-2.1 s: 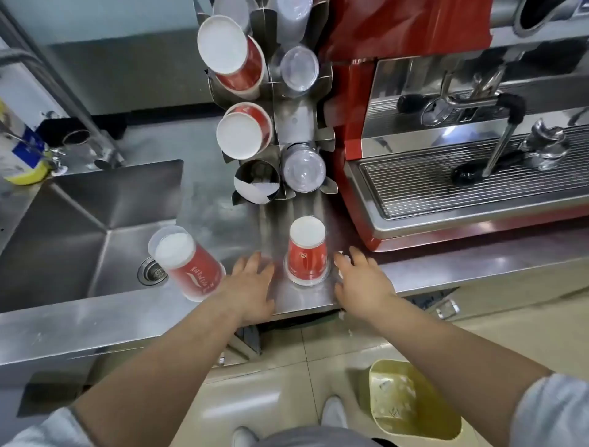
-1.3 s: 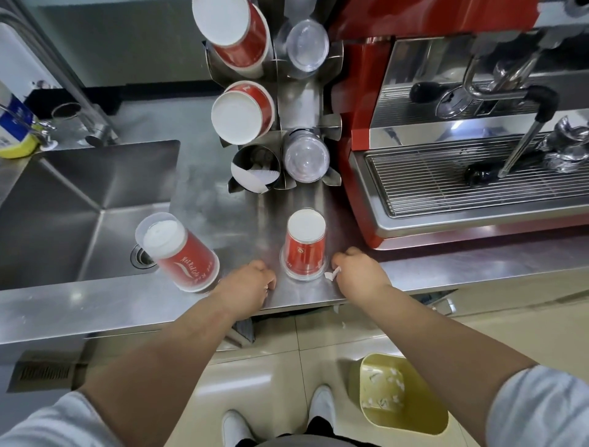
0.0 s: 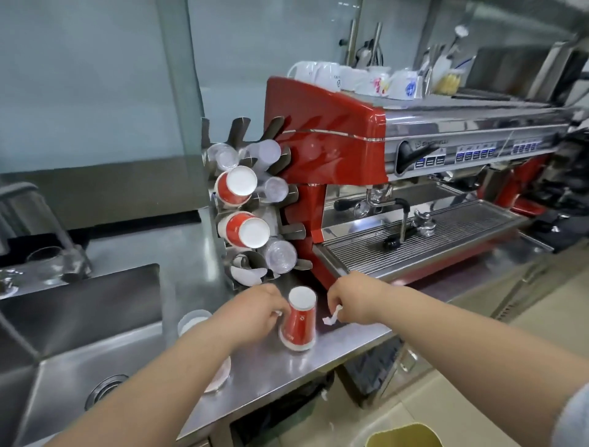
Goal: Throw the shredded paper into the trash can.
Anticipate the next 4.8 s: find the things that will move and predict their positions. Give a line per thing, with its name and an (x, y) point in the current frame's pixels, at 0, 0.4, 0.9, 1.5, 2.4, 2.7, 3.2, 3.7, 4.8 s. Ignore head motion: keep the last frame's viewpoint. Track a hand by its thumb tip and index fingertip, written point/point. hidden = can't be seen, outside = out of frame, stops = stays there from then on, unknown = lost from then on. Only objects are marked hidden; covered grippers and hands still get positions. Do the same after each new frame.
small white paper scrap: (278, 313) (361, 334) (432, 420) outside outside outside hidden hidden hidden
small white paper scrap: (332, 317) (409, 356) (492, 446) outside outside outside hidden hidden hidden
left hand: (278, 310)/(294, 308) (361, 338)/(373, 335) (438, 421)/(442, 422) outside outside outside outside (415, 436)/(407, 434) (305, 360)/(302, 350)
right hand: (341, 312)/(335, 316) (417, 354)/(407, 355) (492, 445)/(482, 442) outside outside outside outside outside/(443, 446) (375, 370)/(354, 351)

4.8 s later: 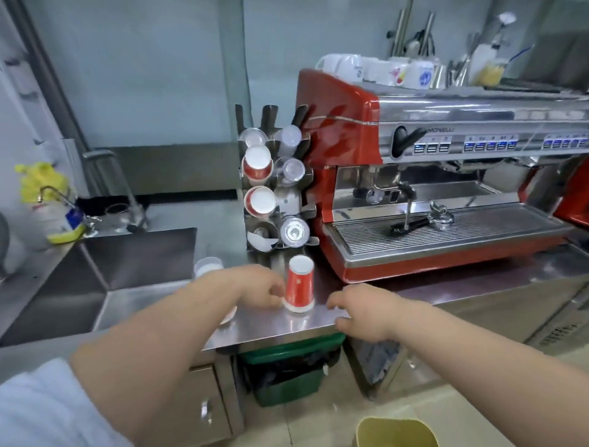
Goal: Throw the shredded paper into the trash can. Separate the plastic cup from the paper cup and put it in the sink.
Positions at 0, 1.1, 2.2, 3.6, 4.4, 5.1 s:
frosted plastic cup: (209, 269) (191, 280) (219, 273) (223, 252) (220, 239) (144, 243)
left hand: (280, 301)/(283, 297) (203, 314)/(194, 280) (231, 323)/(221, 304) (239, 309)/(225, 293) (230, 271)/(213, 242) (158, 267)/(144, 242)
right hand: (334, 317)/(324, 303) (199, 282)/(200, 249) (217, 281)/(216, 251) (225, 255)/(222, 230) (216, 235)/(211, 205) (137, 238)/(128, 206)

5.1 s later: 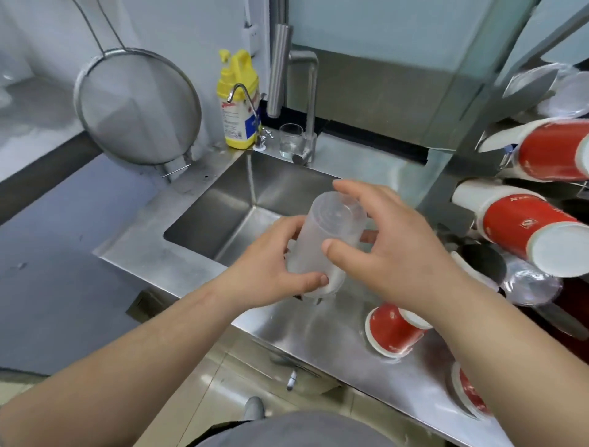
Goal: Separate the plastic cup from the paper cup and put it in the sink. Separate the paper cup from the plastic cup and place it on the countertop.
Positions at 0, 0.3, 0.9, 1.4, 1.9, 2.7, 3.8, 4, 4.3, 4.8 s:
frosted plastic cup: (327, 241) (258, 254) (226, 281) (226, 284) (236, 280) stops
red paper cup: (398, 328) (398, 328) (398, 328) (398, 328) (398, 328) (398, 328) (414, 333) (413, 333) (429, 331) (462, 304)
left hand: (327, 279)/(321, 224) (261, 287)/(263, 237) (229, 302)/(235, 261) (227, 297)/(233, 256) (227, 243)/(241, 228) (402, 322)/(426, 272) (431, 344)/(436, 306) (427, 347)/(433, 305) (435, 340)/(438, 300) (452, 303)/(477, 269)
right hand: (324, 239)/(330, 174) (257, 258)/(260, 203) (227, 284)/(225, 241) (232, 285)/(226, 238) (269, 253)/(257, 229) (445, 334)/(430, 290) (388, 359)/(434, 322) (388, 359)/(432, 322) (387, 359)/(429, 321) (394, 357)/(424, 321)

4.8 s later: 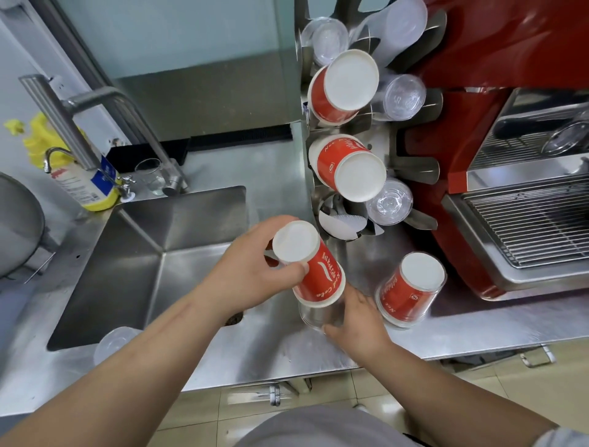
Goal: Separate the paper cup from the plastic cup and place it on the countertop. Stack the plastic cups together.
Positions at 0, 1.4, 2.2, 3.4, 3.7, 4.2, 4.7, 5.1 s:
red paper cup: (311, 264) (270, 254) (228, 330) (230, 348) stops
clear plastic cup: (318, 314) (318, 314) (318, 314) (318, 314) (318, 314) (322, 296) (293, 310) (283, 332)
left hand: (305, 266)/(310, 227) (245, 259)/(243, 211) (194, 351)/(198, 304) (209, 319)/(223, 277) (280, 291)/(290, 250) (319, 294)/(326, 253) (292, 314)/(298, 265) (276, 339)/(288, 290)
right hand: (322, 325)/(334, 279) (268, 295)/(277, 231) (214, 367)/(221, 319) (243, 336)/(233, 309) (309, 283)/(307, 263) (329, 309)/(327, 260) (295, 318)/(294, 273) (283, 343)/(280, 291)

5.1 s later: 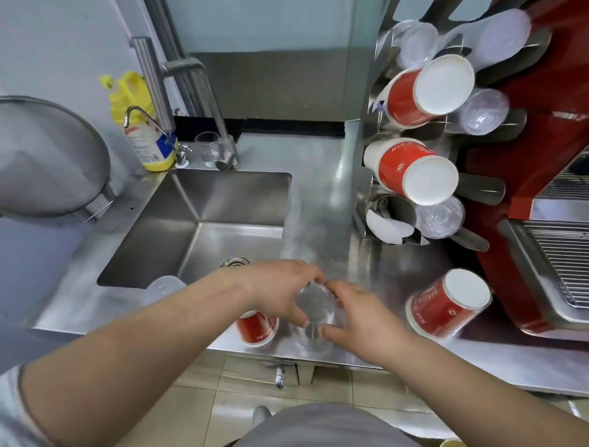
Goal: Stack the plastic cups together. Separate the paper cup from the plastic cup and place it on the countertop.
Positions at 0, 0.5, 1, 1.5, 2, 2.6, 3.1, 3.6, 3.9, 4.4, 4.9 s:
clear plastic cup: (447, 305) (447, 305) (447, 305) (447, 305) (463, 309) (475, 292) (506, 284) (453, 272) (380, 256) (311, 287) (316, 300)
left hand: (309, 320)/(326, 277) (314, 309)/(326, 275) (348, 281)/(352, 270) (453, 291)/(474, 246) (472, 313)/(478, 283) (501, 300)/(509, 249) (541, 314)/(552, 239) (464, 307)/(485, 227) (361, 289)/(386, 195) (310, 318)/(325, 232) (315, 314)/(334, 247)
right hand: (315, 325)/(318, 277) (333, 326)/(330, 298) (398, 302)/(385, 284) (491, 296)/(487, 250) (452, 334)/(467, 290) (456, 331)/(478, 282) (478, 319)/(511, 265) (440, 304)/(480, 250) (391, 300)/(416, 233) (320, 334)/(332, 270) (322, 339)/(329, 285)

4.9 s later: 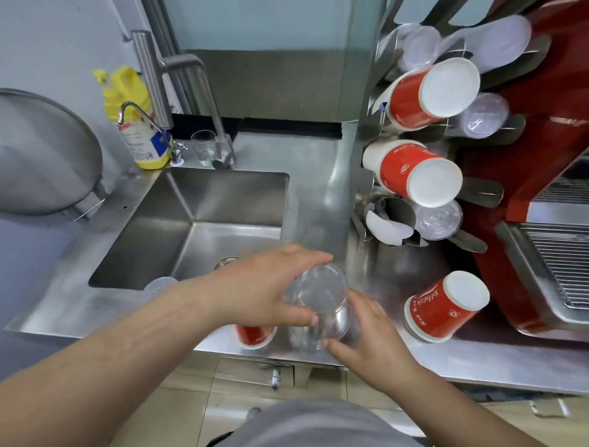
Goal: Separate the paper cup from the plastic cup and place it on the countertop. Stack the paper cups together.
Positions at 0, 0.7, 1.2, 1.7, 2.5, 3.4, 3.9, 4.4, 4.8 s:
clear plastic cup: (318, 302) (325, 319) (321, 316) (321, 324) stops
red paper cup: (445, 307) (445, 307) (445, 307) (445, 307) (450, 304) (518, 269) (498, 221) (261, 240) (228, 266)
left hand: (319, 317)/(338, 249) (324, 321)/(340, 274) (328, 310)/(340, 272) (429, 298)/(446, 271) (454, 315)/(480, 277) (536, 285)/(574, 228) (537, 233)/(577, 137) (257, 255)/(264, 179) (216, 281)/(223, 217)
right hand: (324, 341)/(331, 287) (332, 346)/(334, 303) (340, 343)/(340, 310) (401, 351)/(392, 337) (458, 317)/(505, 271) (529, 289)/(549, 233) (516, 257)/(560, 153) (252, 270)/(257, 191) (217, 294)/(210, 234)

